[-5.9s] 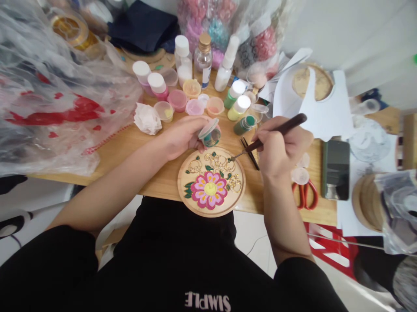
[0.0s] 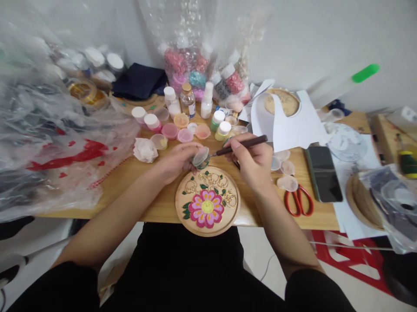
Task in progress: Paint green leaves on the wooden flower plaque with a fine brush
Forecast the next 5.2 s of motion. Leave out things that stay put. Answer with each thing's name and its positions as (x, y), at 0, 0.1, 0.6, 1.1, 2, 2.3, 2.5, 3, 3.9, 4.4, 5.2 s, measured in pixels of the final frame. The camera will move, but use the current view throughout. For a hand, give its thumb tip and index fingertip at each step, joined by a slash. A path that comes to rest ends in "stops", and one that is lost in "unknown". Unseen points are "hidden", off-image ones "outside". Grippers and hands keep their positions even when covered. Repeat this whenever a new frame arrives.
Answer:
dark-handled fine painting tool: (240, 146) (239, 145) (233, 144) (240, 143) (252, 150) stops
left hand: (204, 151)/(205, 153) (204, 151)/(206, 154) (203, 147)/(204, 152) (202, 148)/(204, 152) (201, 147)/(202, 154) (204, 145)/(202, 153) stops
right hand: (231, 141)/(226, 149) (230, 140)/(227, 147) (234, 136)/(228, 142) (243, 135)/(237, 140) (254, 133)/(245, 150) (251, 134)/(244, 152) (250, 134)/(243, 152) (252, 140)/(242, 152) stops

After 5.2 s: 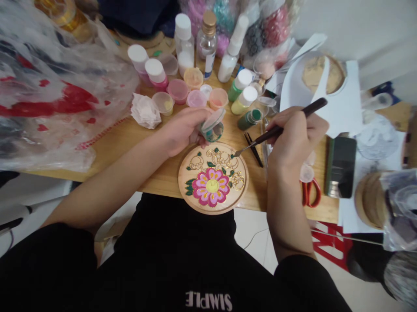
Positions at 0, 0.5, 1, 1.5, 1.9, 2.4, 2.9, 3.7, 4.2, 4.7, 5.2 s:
right hand: (282, 118)/(270, 131) (280, 119)/(266, 130) (283, 119)/(269, 130) (274, 120)/(265, 131) (276, 117)/(267, 132) (280, 120)/(267, 131) (277, 121)/(267, 131) (275, 121)/(264, 132) (274, 109)/(264, 132) (276, 110)/(263, 131) (280, 107)/(266, 130)

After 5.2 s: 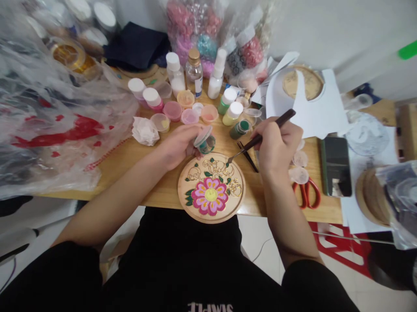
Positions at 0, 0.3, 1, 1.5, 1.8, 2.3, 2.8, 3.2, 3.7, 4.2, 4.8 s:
right hand: (264, 118)/(254, 138) (265, 116)/(255, 139) (265, 119)/(255, 139) (264, 116)/(255, 139) (265, 116)/(254, 138) (262, 122)/(254, 138) (261, 121)/(254, 139) (262, 129)/(254, 141) stops

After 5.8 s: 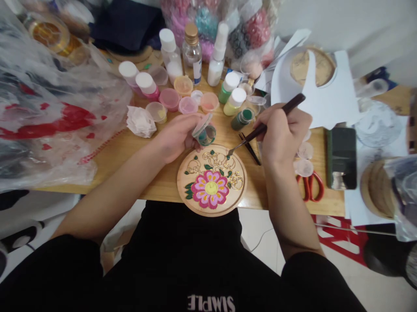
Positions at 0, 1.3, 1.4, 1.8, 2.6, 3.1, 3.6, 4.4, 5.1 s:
left hand: (207, 122)/(213, 129) (207, 121)/(212, 129) (207, 120)/(211, 129) (210, 117)/(211, 127) (207, 119)/(211, 128) (209, 116)/(211, 127) (209, 116)/(210, 127) (208, 119)/(211, 128) (212, 114)/(211, 127)
right hand: (266, 110)/(257, 129) (264, 116)/(255, 130) (263, 117)/(254, 130) (262, 120)/(253, 130) (260, 118)/(252, 131) (269, 112)/(259, 129) (270, 105)/(260, 127) (268, 106)/(258, 129) (269, 116)/(261, 129)

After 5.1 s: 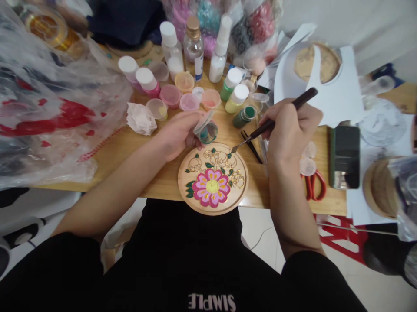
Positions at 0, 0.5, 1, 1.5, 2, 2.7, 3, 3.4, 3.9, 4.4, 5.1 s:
left hand: (214, 111)/(212, 125) (208, 117)/(213, 126) (210, 114)/(211, 125) (210, 112)/(214, 123) (211, 110)/(216, 118) (212, 115)/(212, 126) (214, 114)/(211, 126) (214, 112)/(212, 126) (209, 117)/(212, 126) (212, 112)/(214, 124) (210, 116)/(212, 126)
right hand: (272, 113)/(264, 127) (272, 106)/(262, 126) (271, 111)/(262, 126) (271, 102)/(261, 126) (271, 103)/(259, 126) (270, 104)/(260, 125) (271, 109)/(260, 124) (271, 108)/(260, 126) (270, 112)/(260, 125) (269, 105)/(259, 127) (270, 105)/(260, 127)

